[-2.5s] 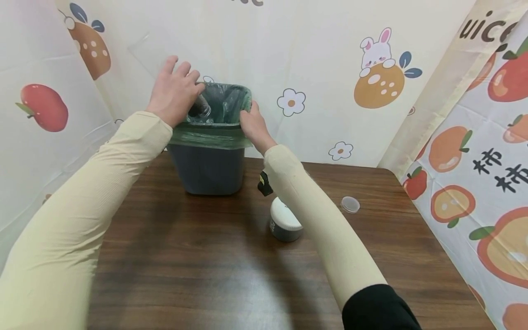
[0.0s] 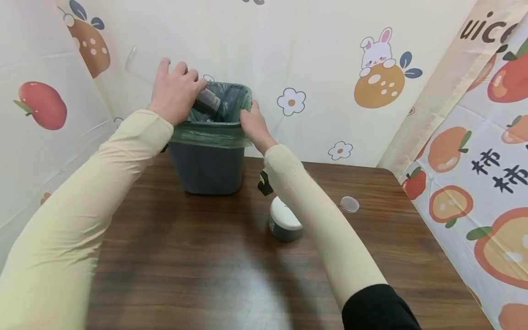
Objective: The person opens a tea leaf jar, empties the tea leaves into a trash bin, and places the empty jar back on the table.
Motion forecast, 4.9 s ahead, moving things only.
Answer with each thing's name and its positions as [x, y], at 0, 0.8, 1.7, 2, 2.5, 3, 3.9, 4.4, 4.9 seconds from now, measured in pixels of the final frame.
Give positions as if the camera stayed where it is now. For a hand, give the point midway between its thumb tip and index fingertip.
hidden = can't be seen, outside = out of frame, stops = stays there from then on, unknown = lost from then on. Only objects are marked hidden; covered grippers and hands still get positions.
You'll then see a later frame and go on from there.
tall clear plastic jar: [173, 81] [172, 78] [172, 82] [174, 78] [179, 75] [167, 81] [171, 91] [176, 93] [190, 88]
left hand: [192, 87] [192, 88] [190, 88] [192, 90] [191, 95] [186, 90] [188, 92] [192, 87] [202, 79]
right hand: [247, 100] [248, 101] [246, 101] [246, 101] [246, 101] [247, 101] [253, 98] [254, 98] [239, 87]

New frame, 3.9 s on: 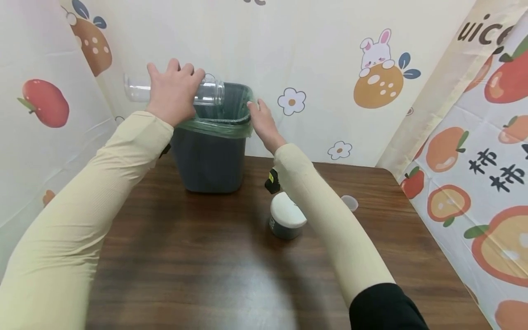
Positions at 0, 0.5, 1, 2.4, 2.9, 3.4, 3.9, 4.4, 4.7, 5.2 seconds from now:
tall clear plastic jar: [174, 90] [179, 92] [193, 88] [225, 160] [229, 184] [229, 195] [229, 199] stops
left hand: [191, 91] [194, 86] [205, 78] [224, 153] [227, 179] [228, 190] [228, 195] stops
right hand: [254, 97] [256, 98] [241, 86] [227, 148] [230, 174] [232, 186] [231, 192] [230, 193] [230, 193] [236, 190]

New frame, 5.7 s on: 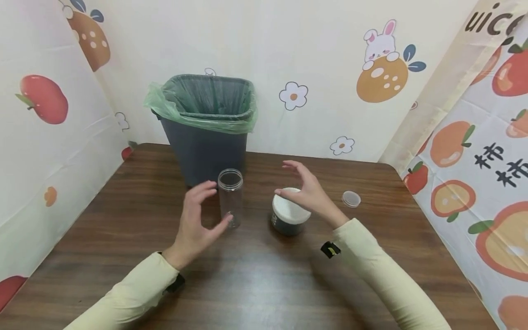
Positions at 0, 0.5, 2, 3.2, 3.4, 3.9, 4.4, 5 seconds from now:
short wide jar with dark label: [289, 223] [289, 223] [286, 214] [282, 230] [278, 226] [275, 225] [271, 226] [269, 227]
white screw lid: [291, 205] [291, 205] [290, 200] [289, 222] [288, 220] [287, 220] [286, 222] [283, 225]
left hand: [222, 203] [279, 218] [288, 212] [284, 229] [282, 228] [277, 229] stops
right hand: [280, 177] [300, 188] [283, 201] [281, 226] [284, 216] [280, 216] [281, 226] [283, 239]

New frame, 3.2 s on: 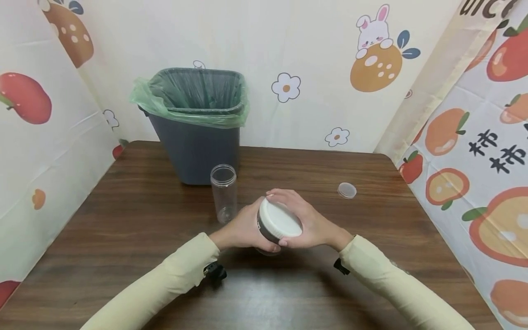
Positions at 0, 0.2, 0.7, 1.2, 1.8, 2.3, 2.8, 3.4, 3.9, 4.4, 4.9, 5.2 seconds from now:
short wide jar with dark label: [271, 229] [268, 225] [265, 223] [262, 224] [260, 225] [261, 225] [262, 225] [258, 225] stops
left hand: [279, 225] [276, 224] [272, 225] [270, 225] [268, 227] stops
right hand: [275, 222] [278, 212] [274, 212] [275, 222] [278, 235] [279, 216] [277, 215] [277, 230] [280, 204] [272, 221] [275, 228] [279, 209]

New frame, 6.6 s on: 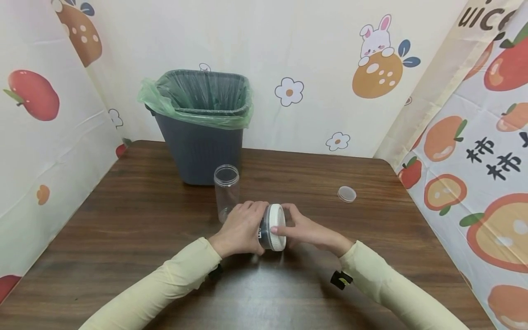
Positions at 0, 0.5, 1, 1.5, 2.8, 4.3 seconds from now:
white screw lid: [277, 227] [276, 226] [276, 224] [289, 213] [319, 189] [317, 191]
right hand: [276, 219] [275, 231] [276, 230] [289, 217] [316, 189] [314, 190]

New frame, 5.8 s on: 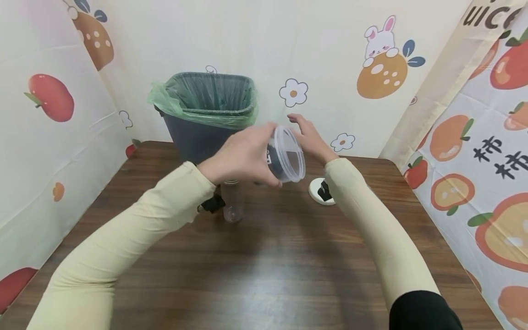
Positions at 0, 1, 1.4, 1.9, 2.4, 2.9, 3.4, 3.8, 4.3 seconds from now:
short wide jar with dark label: [278, 155] [210, 64] [206, 66] [203, 75] [201, 79] [201, 83] stops
left hand: [281, 157] [210, 61] [203, 64] [199, 72] [198, 76] [198, 79] stops
right hand: [287, 120] [273, 84] [254, 84] [247, 92] stops

